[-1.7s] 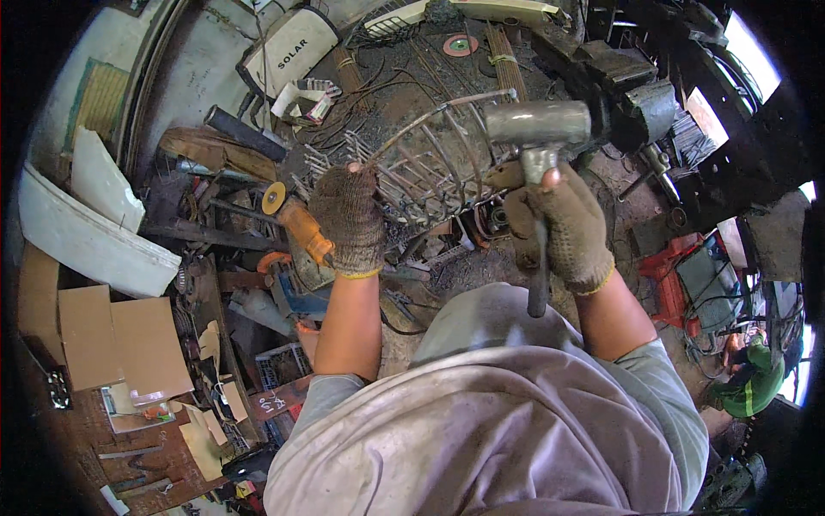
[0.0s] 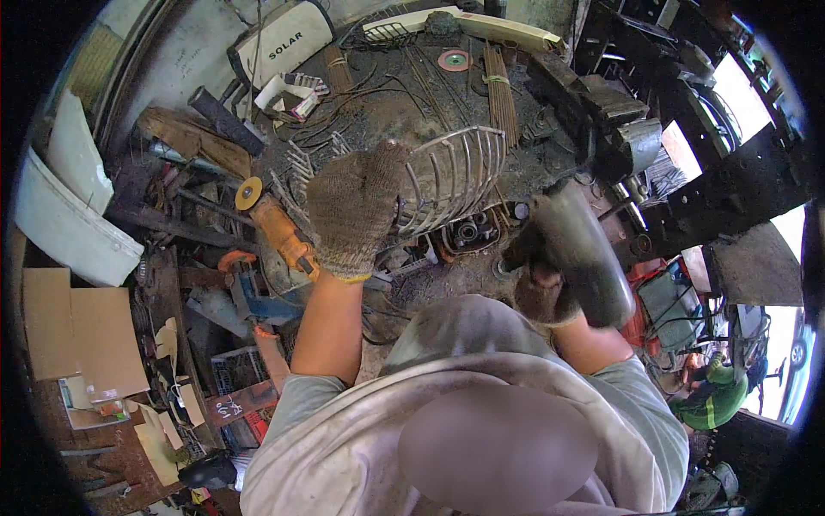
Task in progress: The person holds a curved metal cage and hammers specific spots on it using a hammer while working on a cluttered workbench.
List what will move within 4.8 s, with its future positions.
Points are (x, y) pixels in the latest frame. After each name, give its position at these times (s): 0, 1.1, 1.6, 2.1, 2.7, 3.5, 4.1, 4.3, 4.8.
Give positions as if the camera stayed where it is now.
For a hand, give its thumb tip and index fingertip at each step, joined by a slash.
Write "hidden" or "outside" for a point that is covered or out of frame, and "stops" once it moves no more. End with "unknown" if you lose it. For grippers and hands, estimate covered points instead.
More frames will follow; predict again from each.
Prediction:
curved metal wire cage: (436, 183) (428, 166) (432, 171) (433, 166) (431, 176) (430, 178) (429, 178) (431, 174) (435, 173)
steel hammer: (574, 258) (634, 276) (593, 261) (554, 216) (525, 202) (514, 238) (501, 211) (487, 180) (503, 158)
left hand: (395, 157)/(385, 156) (404, 130)/(375, 159) (400, 137)/(375, 158) (392, 130)/(375, 155) (364, 124)/(365, 147) (436, 123)/(411, 123) (422, 126)/(403, 120) (429, 125)/(410, 121) (435, 120)/(414, 125)
right hand: (491, 244)/(500, 197) (509, 214)/(514, 177) (511, 222)/(511, 173) (492, 203)/(498, 174) (514, 217)/(509, 186) (504, 248)/(503, 241) (496, 221)/(495, 207) (483, 191)/(488, 191) (486, 172)/(491, 172)

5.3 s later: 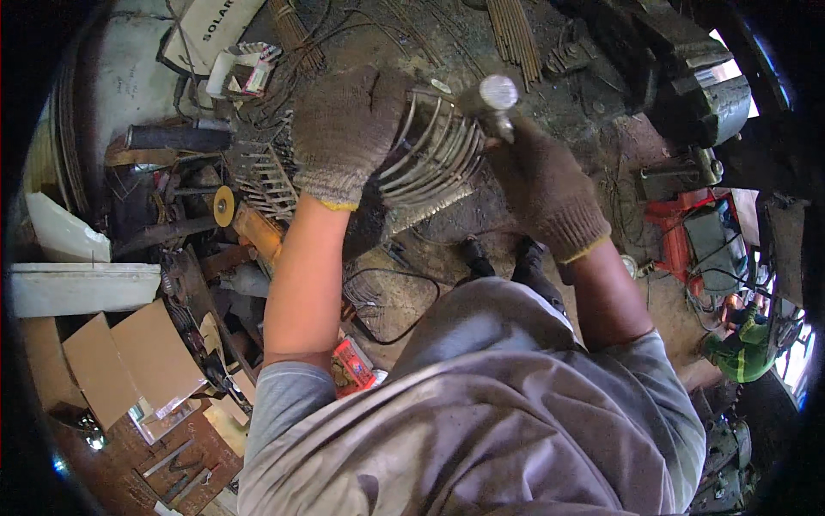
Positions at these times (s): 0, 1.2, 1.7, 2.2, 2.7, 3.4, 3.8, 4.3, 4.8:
curved metal wire cage: (418, 147) (418, 146) (412, 151) (404, 179) (420, 163) (408, 153) (408, 151) (407, 144) (416, 143)
steel hammer: (498, 116) (529, 153) (553, 190) (556, 188) (520, 179) (485, 134) (484, 124) (483, 123) (485, 116)
left hand: (401, 79)/(376, 85) (398, 79)/(376, 83) (350, 89)/(337, 99) (284, 120)/(294, 122) (396, 84)/(367, 84) (385, 92)/(372, 85) stops
right hand: (488, 145)/(504, 129) (517, 175)/(529, 162) (542, 207)/(548, 186) (543, 212)/(542, 191) (515, 223)/(515, 190) (492, 175)/(488, 173) (500, 163)/(496, 157) (503, 163)/(495, 155) (512, 157)/(500, 139)

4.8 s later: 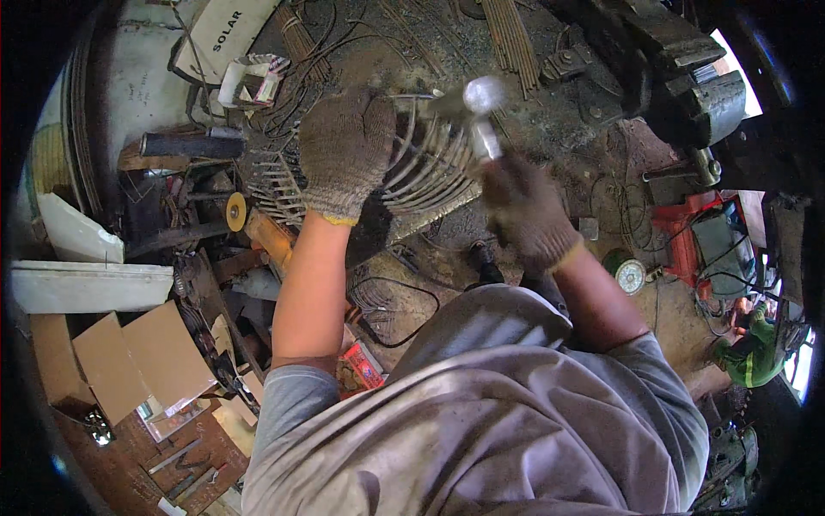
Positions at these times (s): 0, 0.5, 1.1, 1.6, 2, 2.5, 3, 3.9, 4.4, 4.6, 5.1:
curved metal wire cage: (415, 152) (411, 148) (415, 149) (408, 147) (410, 149) (411, 151) (419, 154) (403, 191) (399, 196) (400, 171) (419, 160)
steel hammer: (480, 125) (477, 123) (509, 111) (469, 109) (475, 111) (530, 135) (535, 149) (527, 156) (542, 151) (549, 171) (511, 181)
left hand: (383, 100)/(372, 98) (381, 98)/(368, 97) (378, 97)/(367, 100) (383, 96)/(370, 98) (377, 96)/(367, 93) (347, 81)/(351, 77) (368, 101)/(362, 91) (258, 204)/(260, 188) (325, 144)/(313, 151) (368, 111)/(348, 119) (396, 105)/(371, 101)
right hand: (505, 164)/(496, 147) (490, 165)/(485, 165) (513, 145)/(493, 146) (486, 144)/(494, 143) (482, 145)/(492, 160) (534, 164)/(529, 176) (537, 176)/(538, 183) (532, 183)/(536, 168) (535, 187)/(544, 167) (535, 200)/(533, 182) (498, 210)/(500, 188)

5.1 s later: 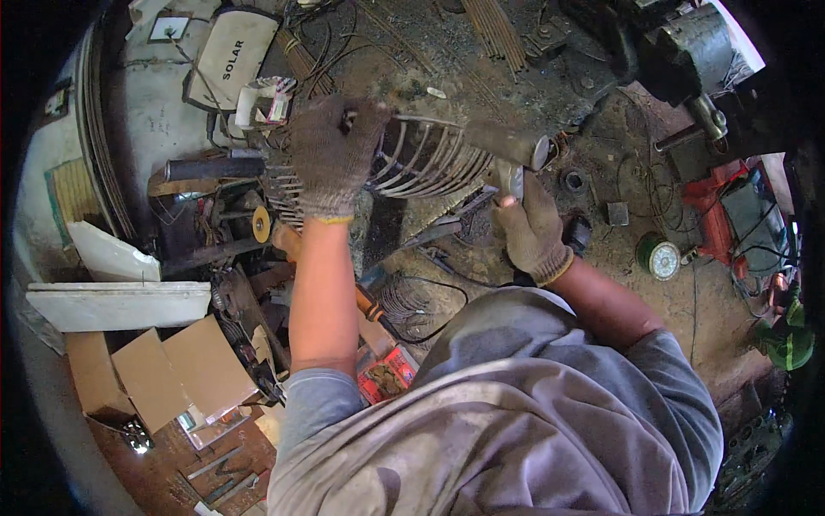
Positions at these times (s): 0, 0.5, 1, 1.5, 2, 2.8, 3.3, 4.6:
curved metal wire cage: (415, 156) (403, 160) (392, 165) (387, 169) (398, 165) (389, 160) (364, 164) (399, 214)
steel hammer: (509, 165) (477, 165) (482, 166) (459, 161) (501, 150) (525, 183) (618, 198) (584, 175)
left hand: (384, 107)/(363, 107) (369, 112)/(353, 123) (363, 118)/(338, 139) (361, 120)/(342, 146) (355, 132)/(337, 154) (324, 152)/(308, 174) (293, 158)/(284, 173) (286, 226)/(270, 206)
right hand: (499, 196)/(501, 175) (474, 202)/(486, 185) (471, 206)/(474, 178) (468, 208)/(471, 170) (488, 191)/(490, 148) (502, 239)/(506, 189) (541, 260)/(529, 208) (525, 249)/(524, 194)

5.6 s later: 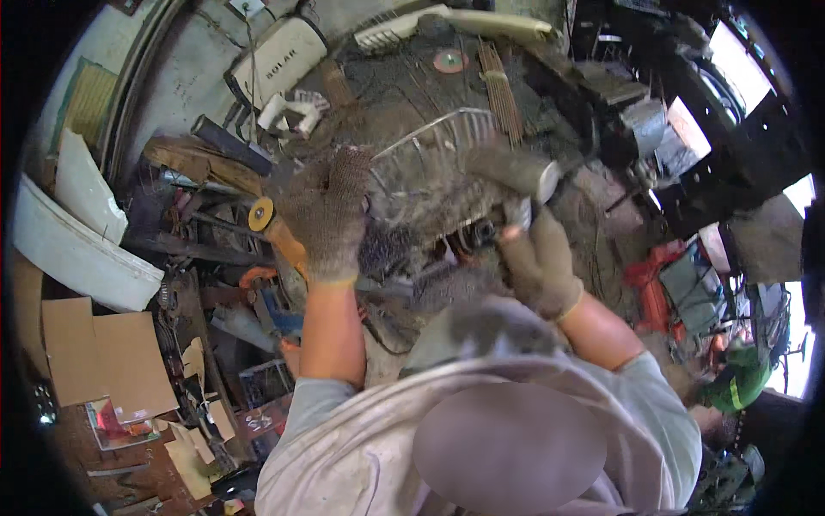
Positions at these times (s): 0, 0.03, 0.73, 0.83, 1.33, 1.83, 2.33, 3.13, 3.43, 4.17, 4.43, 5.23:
curved metal wire cage: (425, 168) (419, 169) (441, 185) (446, 185) (404, 154) (400, 172) (408, 177) (418, 191) (434, 202) (447, 197) (463, 207) (479, 202)
steel hammer: (514, 191) (525, 194) (576, 176) (578, 176) (561, 162) (547, 169) (502, 195) (532, 194) (548, 196) (573, 190) (575, 188) (582, 187)
left hand: (346, 156)/(343, 169) (343, 161)/(339, 173) (334, 165)/(338, 164) (338, 169)/(338, 162) (409, 235)/(411, 216) (409, 264)/(437, 253) (423, 292)/(439, 262) (419, 216)/(395, 208) (366, 158)/(361, 160) (345, 157)/(358, 161) (367, 165)/(368, 157) (409, 183)/(398, 161)
right hand: (538, 245)/(519, 215) (521, 239)/(512, 212) (551, 208)/(549, 189) (548, 207)/(547, 188) (546, 178)/(532, 191) (513, 199)/(516, 193) (477, 246)/(476, 216) (518, 215)/(511, 218) (529, 226)/(523, 198) (546, 206)/(546, 188) (555, 198)/(542, 188) (562, 189)/(548, 182)

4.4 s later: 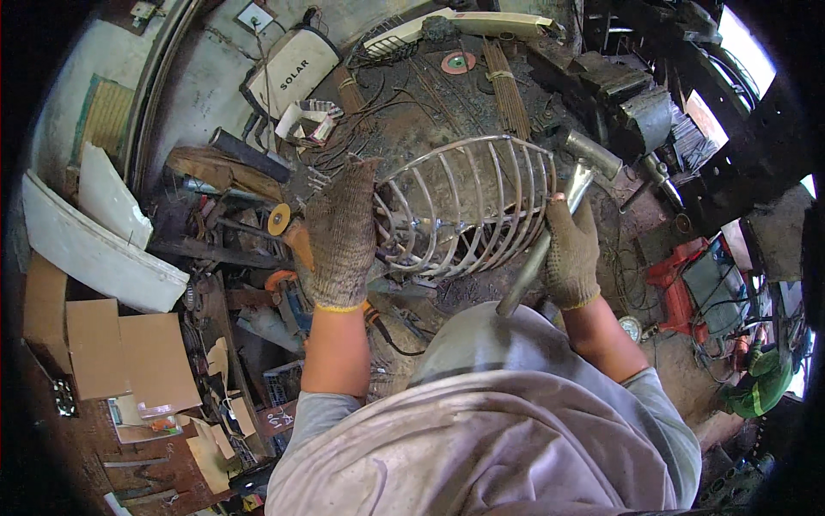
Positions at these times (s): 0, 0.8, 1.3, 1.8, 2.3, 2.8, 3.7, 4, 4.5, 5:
curved metal wire cage: (462, 206) (476, 201) (435, 183) (435, 184) (437, 178) (442, 190) (403, 187) (403, 189) (420, 189) (426, 191)
steel hammer: (579, 183) (587, 182) (554, 193) (495, 210) (507, 208) (507, 211) (520, 192) (631, 249) (544, 177) (504, 186)
left hand: (362, 170)/(366, 162) (397, 186)/(390, 165) (387, 177)/(382, 188) (376, 173)/(377, 184) (348, 167)/(360, 179) (362, 172)/(373, 187) (387, 169)/(370, 184) (383, 178)/(368, 193) (347, 178)/(353, 191) (351, 181)/(361, 191)
right hand: (558, 194)/(546, 185) (566, 185)/(553, 178) (535, 211)/(538, 184) (483, 240)/(490, 206) (499, 239)/(495, 199) (493, 244)/(499, 206) (498, 219)/(513, 188) (501, 228)/(514, 184) (520, 215)/(510, 193) (493, 221)/(483, 215)

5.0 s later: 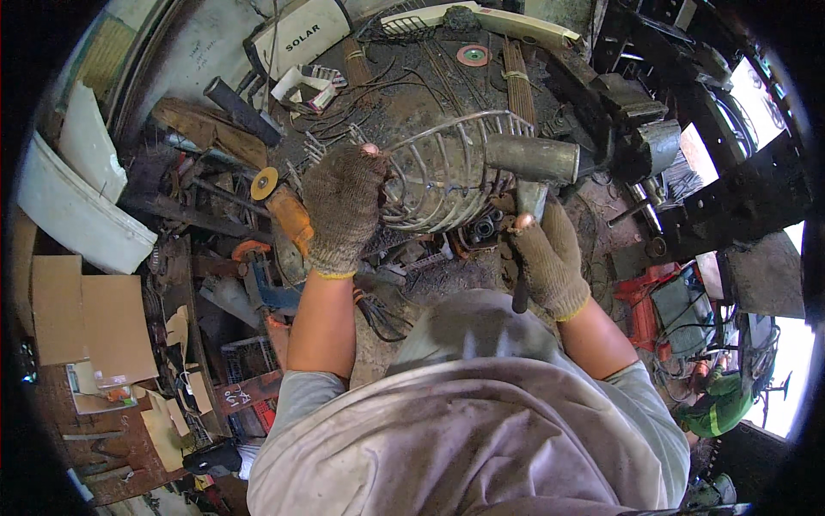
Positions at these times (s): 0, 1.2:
steel hammer: (531, 181) (554, 170)
right hand: (519, 212)/(501, 206) (532, 205)/(529, 182)

